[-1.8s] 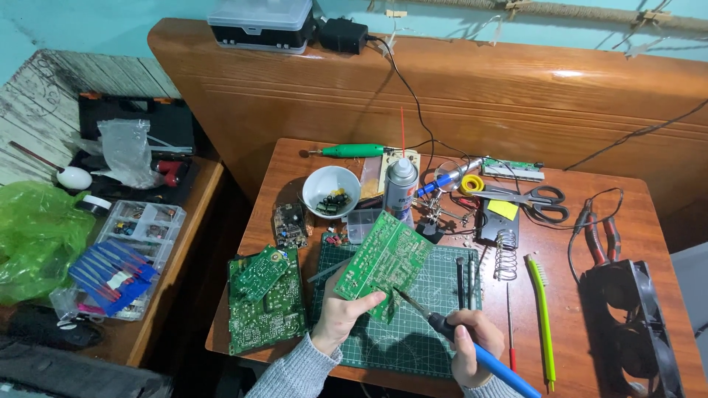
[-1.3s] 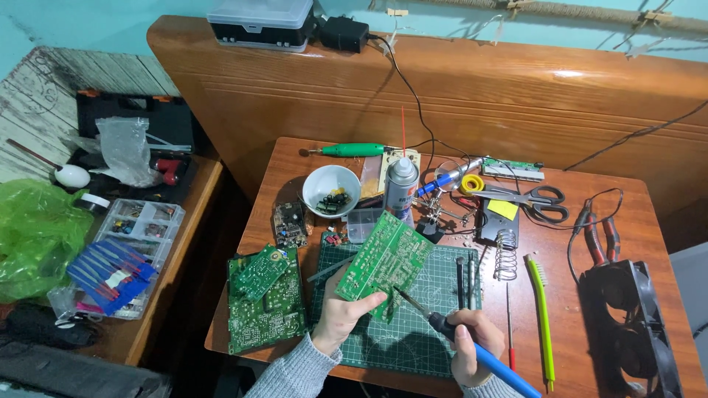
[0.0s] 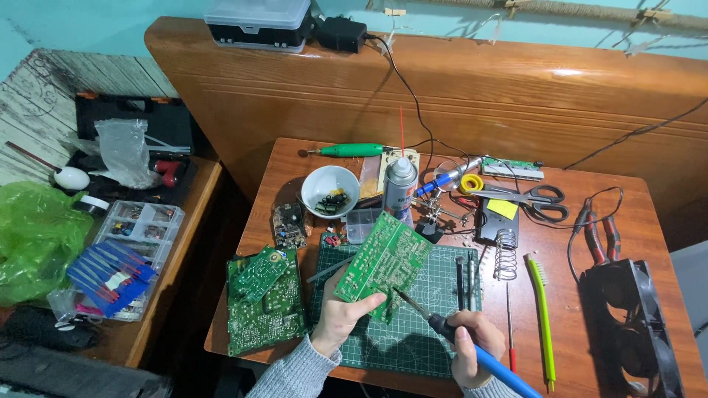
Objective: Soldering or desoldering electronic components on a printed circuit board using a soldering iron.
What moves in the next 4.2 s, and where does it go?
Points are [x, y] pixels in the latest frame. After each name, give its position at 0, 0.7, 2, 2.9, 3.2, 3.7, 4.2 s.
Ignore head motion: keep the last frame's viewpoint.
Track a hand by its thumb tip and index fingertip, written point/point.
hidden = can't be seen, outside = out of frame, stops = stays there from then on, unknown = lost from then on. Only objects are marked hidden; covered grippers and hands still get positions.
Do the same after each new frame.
left hand: [385, 292]/[378, 268] [385, 293]/[379, 273] [375, 285]/[367, 259] [373, 283]/[368, 260] [375, 286]/[369, 264] [378, 287]/[375, 256] [373, 283]/[372, 256]

